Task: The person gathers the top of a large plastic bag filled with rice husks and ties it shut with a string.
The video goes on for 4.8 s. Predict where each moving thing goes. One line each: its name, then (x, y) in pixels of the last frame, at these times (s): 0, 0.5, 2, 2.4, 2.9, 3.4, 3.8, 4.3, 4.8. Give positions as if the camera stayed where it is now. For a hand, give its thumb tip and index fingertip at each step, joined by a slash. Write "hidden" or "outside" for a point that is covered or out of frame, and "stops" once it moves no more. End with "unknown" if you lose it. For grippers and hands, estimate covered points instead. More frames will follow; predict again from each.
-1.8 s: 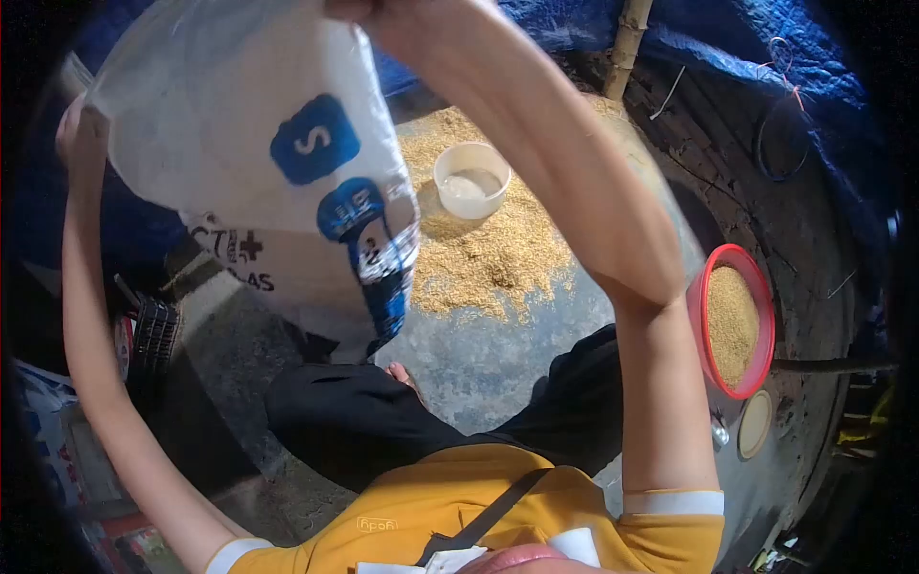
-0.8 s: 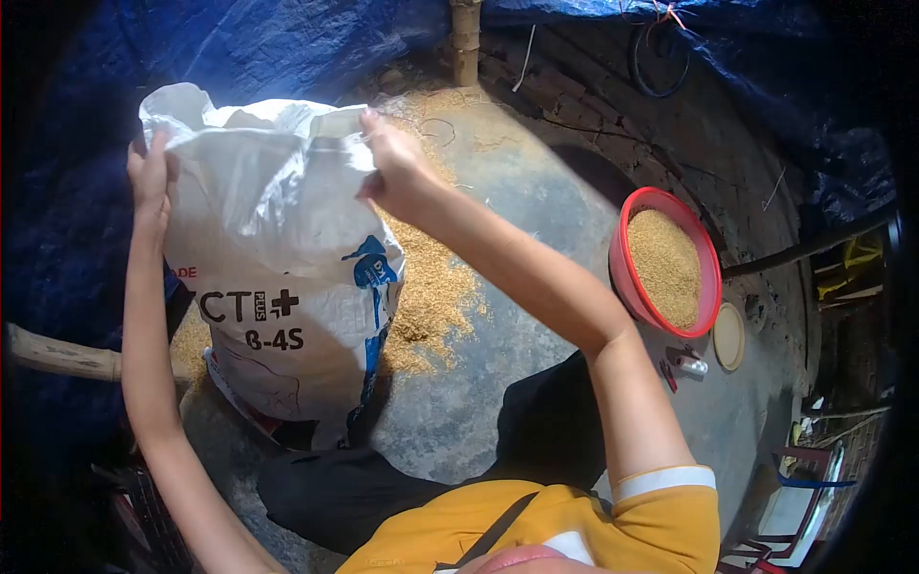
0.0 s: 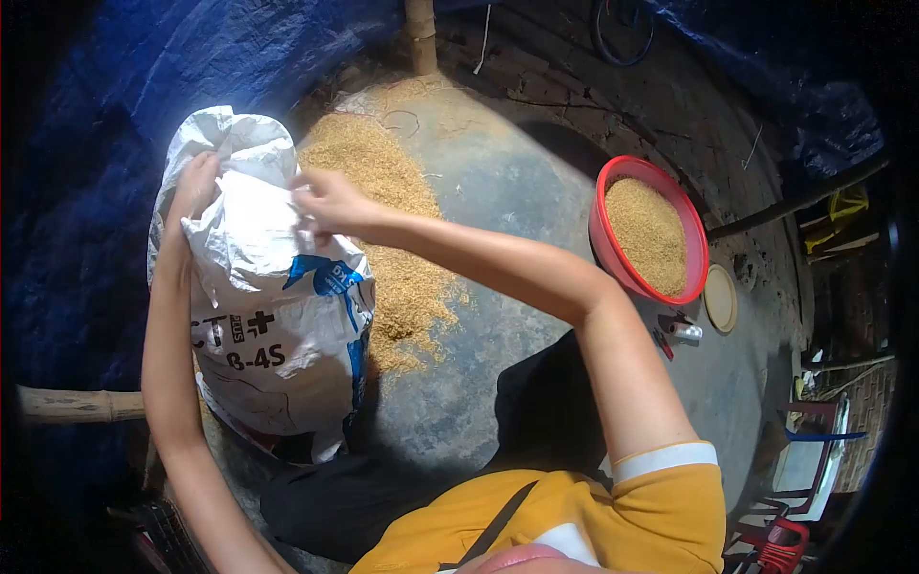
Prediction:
white woven sack of rice husks: (266, 287) (268, 254) (157, 223) (109, 178) hidden hidden hidden hidden hidden
left hand: (215, 157)/(220, 167) (240, 158)/(250, 156) (266, 216)/(252, 231) (74, 148)/(82, 206) unknown
right hand: (297, 197)/(294, 193) (500, 169)/(489, 166) (283, 243)/(307, 249) (267, 200)/(326, 219) unknown

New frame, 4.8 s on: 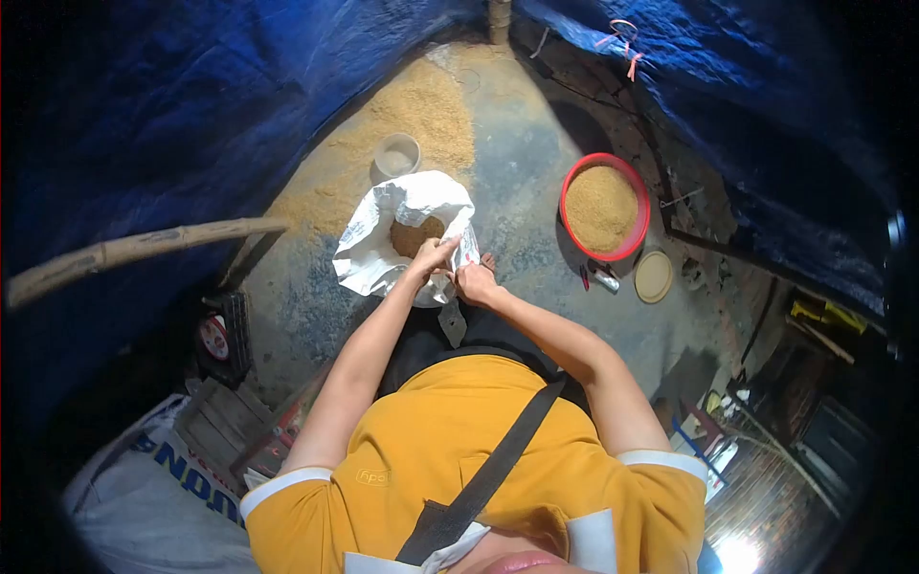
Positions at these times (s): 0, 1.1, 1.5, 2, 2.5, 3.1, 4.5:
white woven sack of rice husks: (406, 237) (391, 261) (390, 262) (394, 246) (414, 243) (415, 252) (415, 256)
left hand: (449, 234)/(436, 243) (424, 304)/(410, 286) (396, 304)/(398, 293) (358, 299)/(364, 292) (368, 275)/(368, 273) (378, 291)/(373, 287) (358, 274)/(357, 264)
right hand: (449, 274)/(464, 278) (431, 215)/(437, 211) (423, 223)/(428, 219) (484, 220)/(486, 219) (495, 243)/(499, 235) (469, 264)/(466, 248) (460, 246)/(467, 241)

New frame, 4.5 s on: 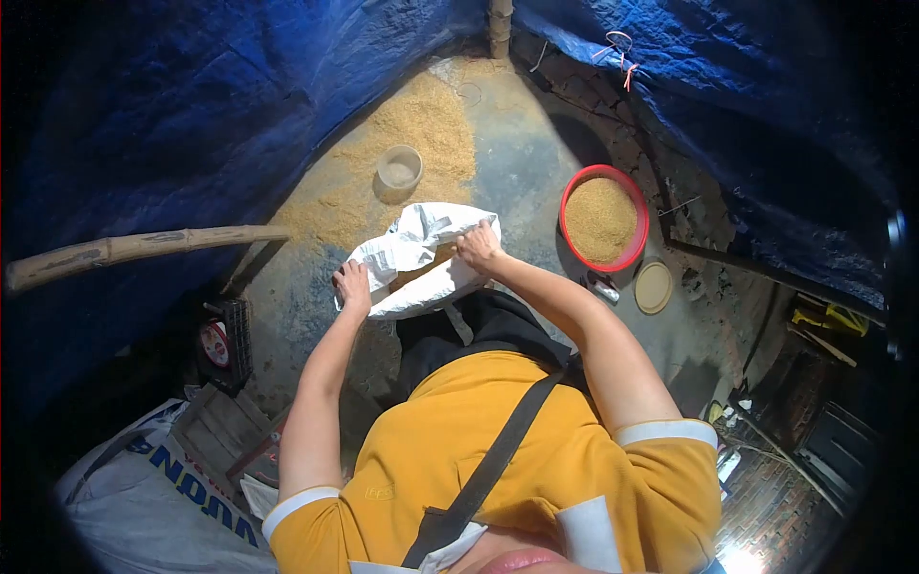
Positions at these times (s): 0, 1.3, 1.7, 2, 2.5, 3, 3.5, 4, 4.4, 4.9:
white woven sack of rice husks: (416, 261) (414, 260) (432, 266) (428, 264) (426, 263) (425, 263) (428, 271) (429, 274) (439, 265) (441, 256)
left hand: (360, 279)/(359, 270) (322, 280)/(321, 276) (379, 307)/(364, 264) (355, 299)/(356, 289) (354, 297)/(356, 290) (350, 296)/(350, 288) (376, 316)/(372, 313) (358, 316)/(364, 315) (378, 287)/(375, 295) (392, 275)/(390, 285)
right hand: (460, 252)/(468, 247) (487, 247)/(485, 216) (479, 263)/(459, 237) (494, 233)/(486, 227) (474, 249)/(474, 240) (494, 254)/(495, 247) (480, 285)/(484, 287) (510, 288)/(514, 287) (506, 278)/(512, 276) (504, 267)/(505, 266)

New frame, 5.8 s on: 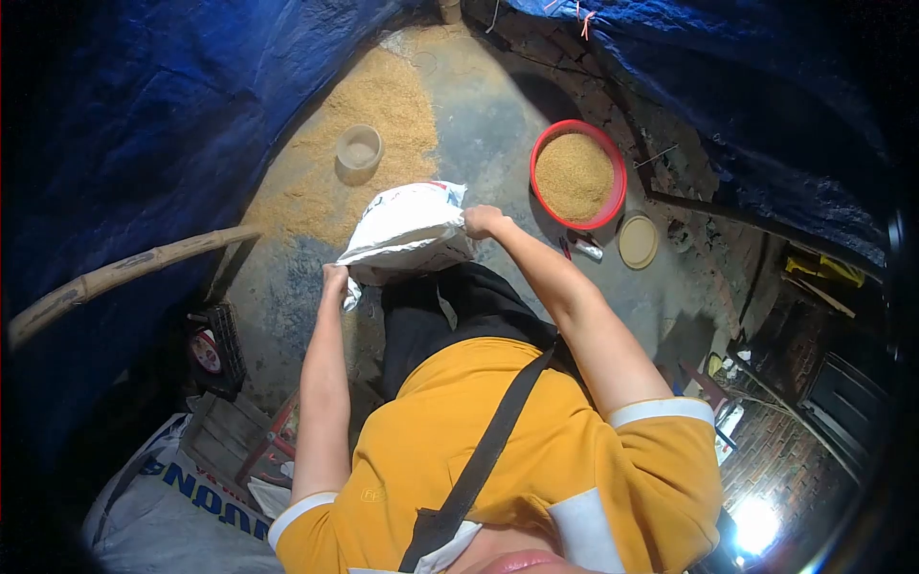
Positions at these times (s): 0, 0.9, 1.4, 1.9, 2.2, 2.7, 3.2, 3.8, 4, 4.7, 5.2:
white woven sack of rice husks: (408, 232) (393, 251) (393, 260) (405, 254) (415, 252) (418, 246) (420, 238) (417, 245) (426, 246) (421, 236) (424, 235)
left hand: (346, 265)/(345, 269) (332, 280)/(338, 283) (356, 294)/(330, 268) (356, 279)/(360, 268) (366, 289)/(367, 277) (362, 268)/(366, 257) (379, 284)/(372, 278) (363, 275)/(364, 270) (386, 284)/(386, 280) (379, 285)/(377, 277) (369, 299)/(364, 292)
right hand: (469, 229)/(468, 225) (455, 247)/(457, 240) (453, 278)/(465, 256) (469, 267)/(474, 269) (477, 263)/(480, 262) (488, 237)/(491, 238) (487, 246)/(489, 247) (480, 254)/(480, 251) (494, 261)/(497, 261) (491, 259)/(493, 259) (486, 249)/(490, 250)

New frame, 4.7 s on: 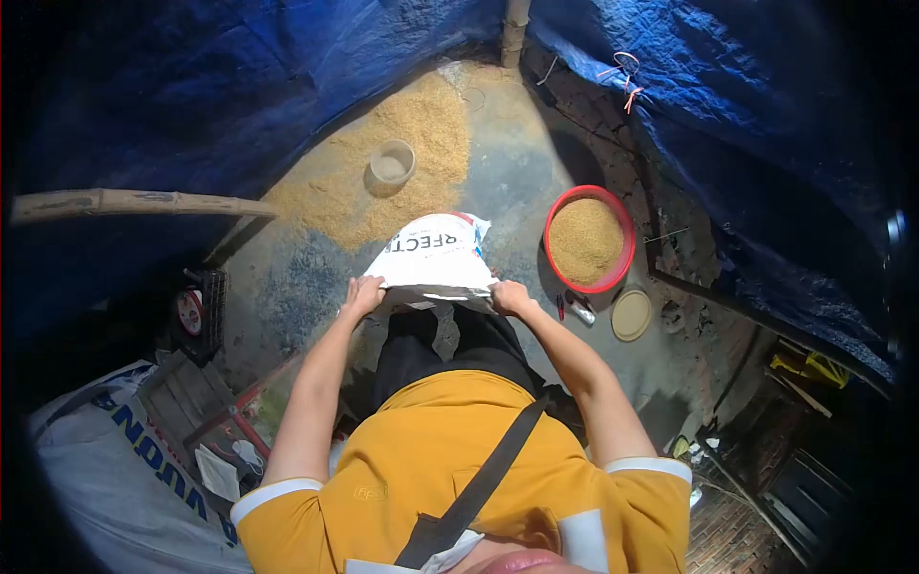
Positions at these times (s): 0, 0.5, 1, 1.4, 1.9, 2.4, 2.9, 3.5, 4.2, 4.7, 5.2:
white woven sack of rice husks: (434, 258) (436, 258) (429, 268) (431, 264) (437, 259) (439, 262) (433, 253) (435, 261) (438, 278) (434, 266) (433, 263)
left hand: (382, 293)/(382, 285) (369, 304)/(365, 296) (366, 286)/(366, 285) (352, 286)/(362, 287) (369, 272)/(379, 271) (386, 266)/(393, 268) (370, 275)/(374, 279) (380, 290)/(364, 282) (383, 295)/(379, 295) (373, 297)/(371, 293) (363, 291)/(365, 291)
right hand: (493, 296)/(494, 297) (490, 286)/(494, 288) (486, 282)/(489, 285) (503, 295)/(507, 293) (496, 288)/(498, 286) (493, 280)/(494, 283) (498, 275)/(495, 271) (472, 282)/(463, 265) (468, 291)/(465, 291) (482, 278)/(486, 273) (486, 273)/(485, 262)

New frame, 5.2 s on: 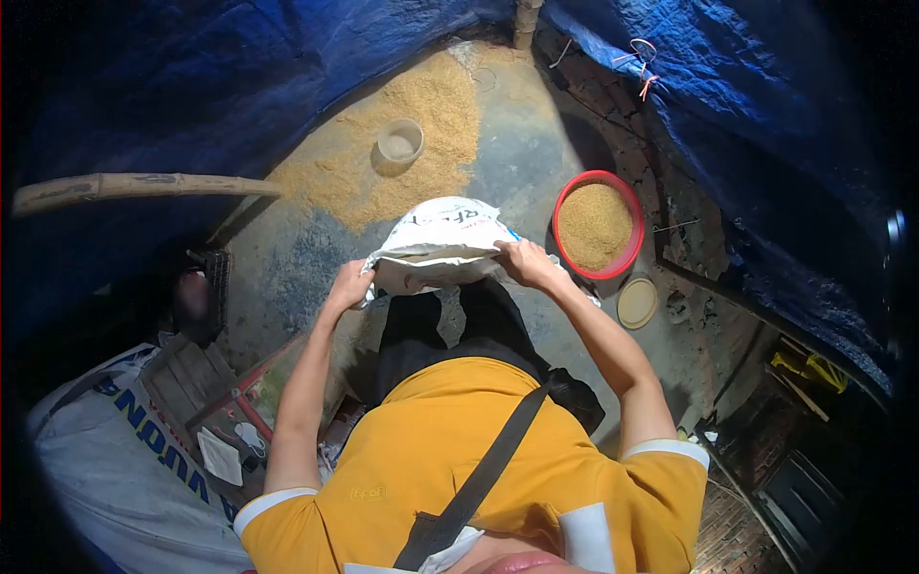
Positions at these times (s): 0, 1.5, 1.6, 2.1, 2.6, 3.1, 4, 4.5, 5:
left hand: (372, 273)/(373, 273) (397, 285)/(401, 278) (409, 289)/(412, 281) (390, 274)/(397, 267) (384, 280)/(392, 270) (397, 282)/(400, 276) (356, 274)/(365, 268) (364, 279)/(372, 273) (366, 292)/(370, 284)
right hand: (499, 257)/(497, 246) (496, 275)/(500, 274) (496, 270)/(501, 270) (497, 261)/(500, 261) (512, 280)/(513, 280) (506, 278)/(507, 272) (492, 279)/(494, 279) (508, 274)/(511, 278) (491, 282)/(491, 283)

